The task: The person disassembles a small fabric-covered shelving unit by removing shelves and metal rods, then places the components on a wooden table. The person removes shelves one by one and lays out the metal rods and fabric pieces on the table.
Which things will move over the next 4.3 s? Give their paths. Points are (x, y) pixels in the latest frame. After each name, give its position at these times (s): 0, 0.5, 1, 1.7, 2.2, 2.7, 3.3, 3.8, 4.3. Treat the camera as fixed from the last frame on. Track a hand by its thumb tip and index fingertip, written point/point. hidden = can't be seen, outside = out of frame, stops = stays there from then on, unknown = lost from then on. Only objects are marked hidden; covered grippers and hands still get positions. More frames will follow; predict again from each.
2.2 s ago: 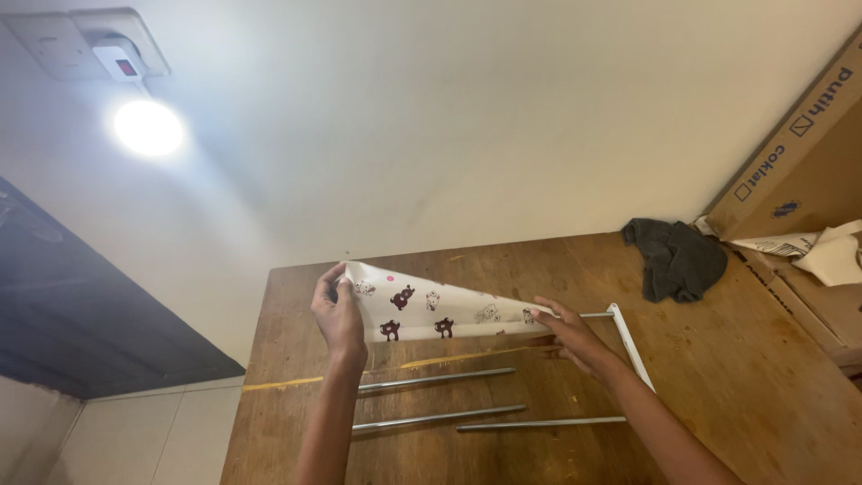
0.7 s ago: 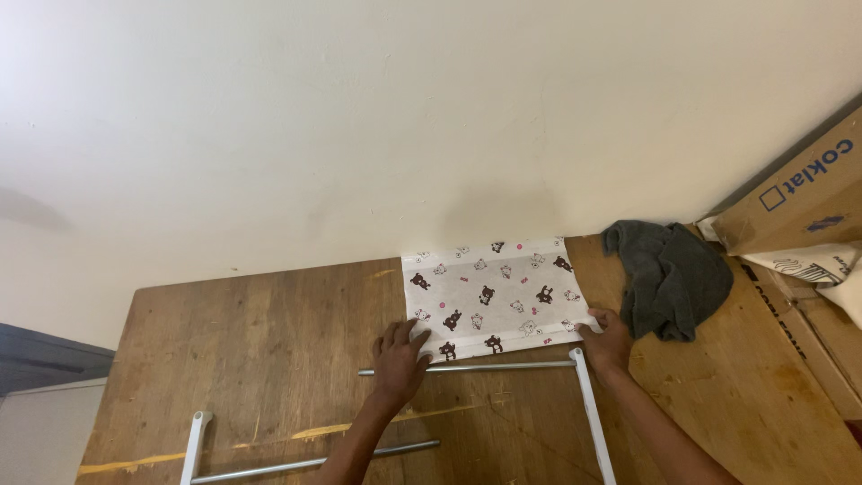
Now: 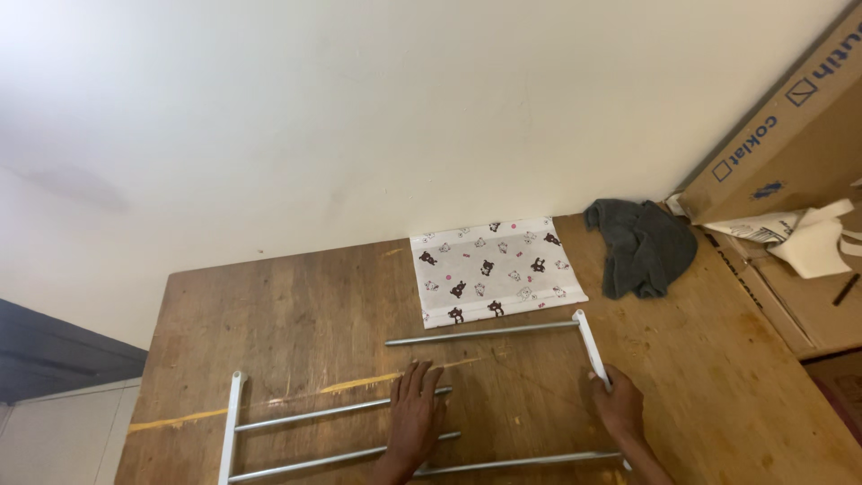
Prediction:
white plastic shelf bracket: (603, 381) (603, 402) (597, 404) (614, 371) (559, 356) (516, 353) (446, 387) (412, 356) (412, 356)
metal rod: (481, 333) (460, 298) (438, 352) (473, 424) (441, 423) (339, 421) (260, 402) (249, 361) (272, 277)
metal rod: (519, 462) (449, 480) (480, 474) (455, 456) (417, 438) (318, 448) (265, 402) (255, 363) (276, 282)
left hand: (443, 401)/(437, 368) (498, 366)/(491, 319) (592, 341)/(573, 338) (612, 448)/(589, 434) (569, 430)/(552, 429) (476, 424)/(445, 429) (360, 383)/(370, 347) (352, 359)/(358, 335) (213, 304)/(222, 287)
right hand: (591, 374)/(593, 371) (594, 395)/(590, 389) (590, 389)/(580, 376) (620, 331)/(589, 322) (561, 376)/(553, 359) (524, 384)/(523, 356) (456, 401)/(442, 383) (374, 341)/(369, 345) (374, 252)/(374, 249)

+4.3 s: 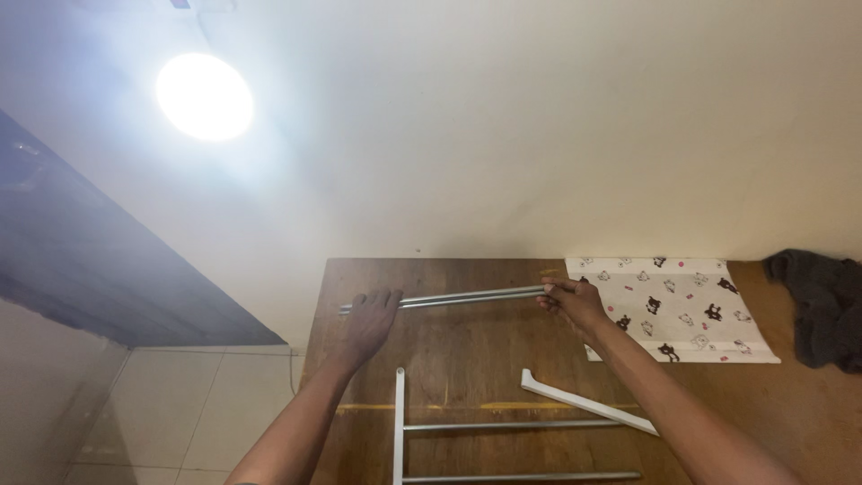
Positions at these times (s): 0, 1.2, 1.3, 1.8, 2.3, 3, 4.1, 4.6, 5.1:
white plastic shelf bracket: (399, 438) (399, 438) (399, 438) (399, 438) (394, 443) (392, 431) (385, 427) (416, 426) (401, 419)
metal rod: (447, 295) (433, 266) (434, 268) (428, 259) stops
metal rod: (447, 300) (433, 271) (434, 273) (428, 264) stops
metal rod: (512, 426) (512, 426) (512, 426) (512, 426) (533, 425) (579, 424) (587, 417) (603, 424) (604, 413)
metal rod: (519, 477) (519, 477) (519, 477) (519, 477) outside outside outside outside outside
left hand: (388, 313)/(399, 296) (367, 276)/(354, 269) (367, 281)/(356, 274) (387, 357)/(382, 355) (397, 417)/(401, 437) (417, 429)/(406, 426) (391, 394)/(413, 413) (394, 383)/(392, 373) (409, 390)/(405, 404)
right hand: (550, 286)/(544, 282) (517, 279)/(521, 272) (519, 281)/(523, 272) (486, 379)/(482, 365) (472, 444)/(481, 438) (439, 444)/(472, 457) (440, 451)/(444, 418) (463, 436)/(465, 415) (456, 441)/(457, 404)

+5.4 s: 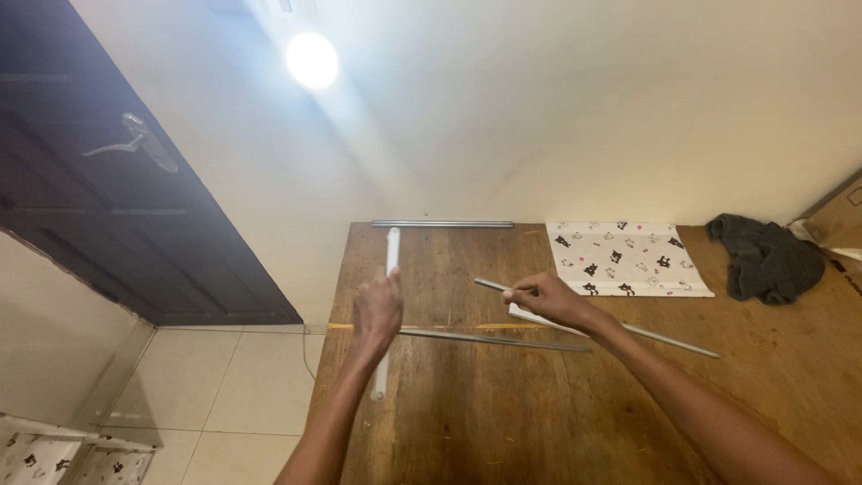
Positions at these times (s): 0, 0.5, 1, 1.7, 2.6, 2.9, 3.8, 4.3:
white plastic shelf bracket: (387, 314) (419, 312) (432, 311) (441, 288) (430, 283) (436, 292) (440, 356) (456, 366)
metal rod: (597, 318) (535, 337) (570, 335) (578, 317) (563, 306) (568, 307) (589, 311) (601, 310)
metal rod: (494, 339) (548, 340) (570, 335) (575, 320) (561, 307) (566, 310) (584, 314) (601, 315)
left hand: (394, 268)/(393, 290) (422, 268)/(435, 284) (457, 319)/(441, 321) (465, 308)/(451, 300) (462, 301)/(444, 295) (457, 305)/(447, 304) (455, 320)/(456, 317) (483, 298)/(484, 307)
right hand: (503, 298)/(511, 312) (459, 329)/(491, 347) (468, 334)/(515, 346) (479, 322)/(514, 328) (472, 312)/(512, 320) (481, 321)/(520, 326) (507, 313)/(525, 314) (511, 323)/(518, 311)

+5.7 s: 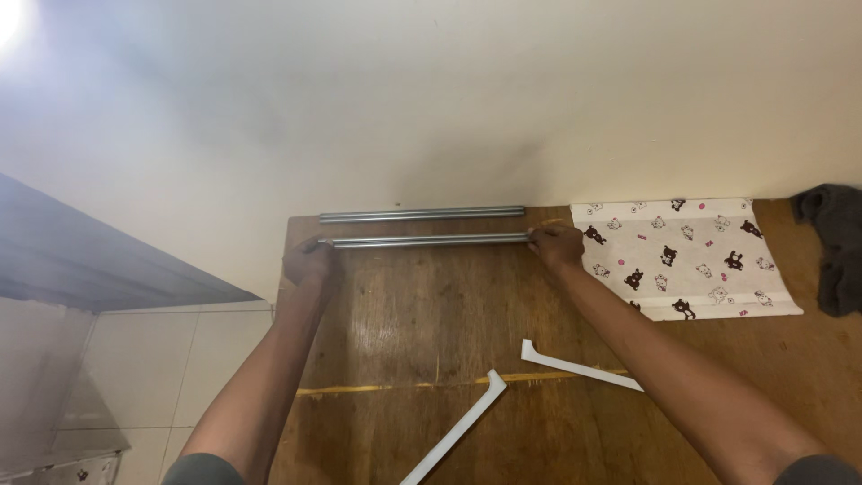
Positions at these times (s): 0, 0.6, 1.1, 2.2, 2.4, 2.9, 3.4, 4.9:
white plastic shelf bracket: (586, 369) (586, 369) (586, 369) (520, 415) (516, 422) (460, 306) (429, 287) (414, 270)
white plastic shelf bracket: (454, 434) (454, 434) (454, 434) (504, 420) (502, 427) (461, 313) (430, 292) (416, 278)
metal rod: (428, 237) (421, 231) (416, 219) stops
metal rod: (428, 242) (421, 237) (417, 223) stops
left hand: (329, 244)/(322, 240) (327, 237)/(322, 230) (319, 245)/(316, 249) (500, 404)/(490, 389) (487, 398)/(467, 381) (394, 319)/(358, 292) (367, 290)/(375, 285) outside
right hand: (530, 236)/(530, 235) (517, 233)/(525, 226) (535, 239)/(539, 227) (512, 422)/(509, 408) (504, 432)/(498, 404) (484, 330)/(473, 309) (487, 297)/(479, 287) outside/(571, 391)

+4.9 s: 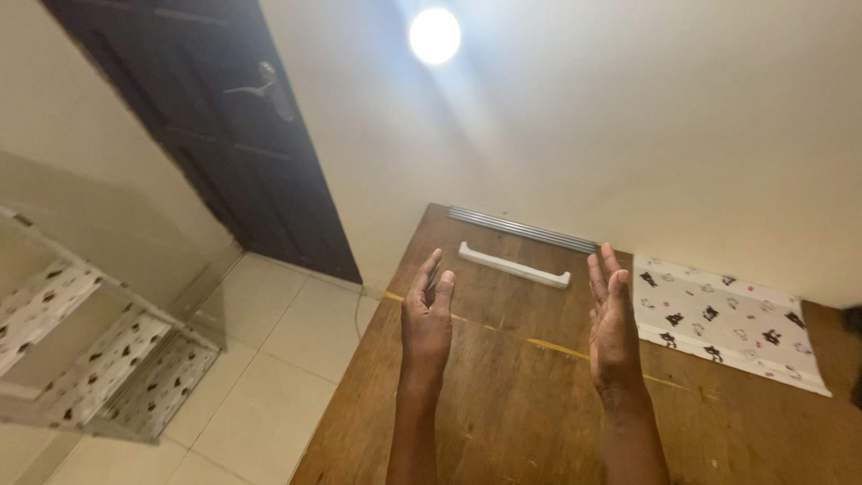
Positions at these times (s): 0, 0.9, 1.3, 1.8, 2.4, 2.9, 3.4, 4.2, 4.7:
left hand: (448, 270)/(437, 249) outside outside outside outside outside outside outside outside
right hand: (626, 276)/(606, 250) (137, 284)/(169, 251) outside outside outside outside outside outside outside

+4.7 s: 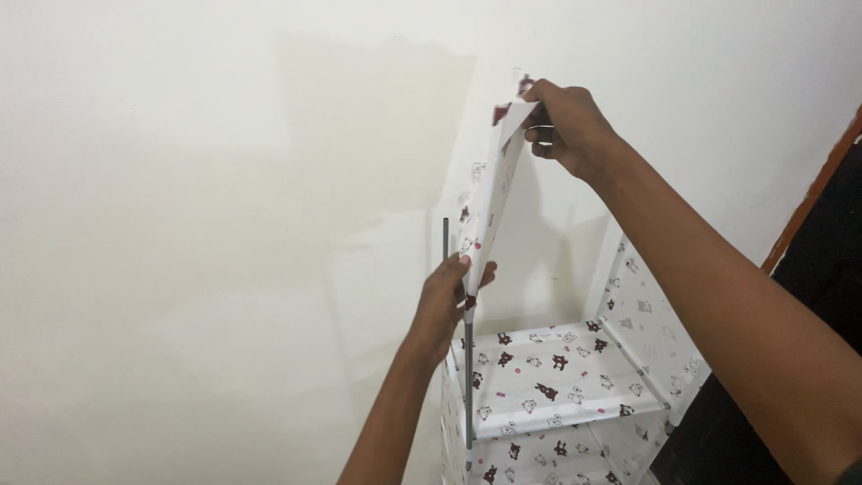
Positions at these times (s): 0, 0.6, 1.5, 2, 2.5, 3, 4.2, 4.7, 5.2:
bear-print fabric panel: (490, 191) (576, 265) outside hidden hidden hidden hidden hidden hidden
left hand: (463, 259)/(472, 254) (511, 250)/(490, 203) outside outside unknown
right hand: (528, 95)/(529, 110) (674, 216)/(661, 217) outside unknown

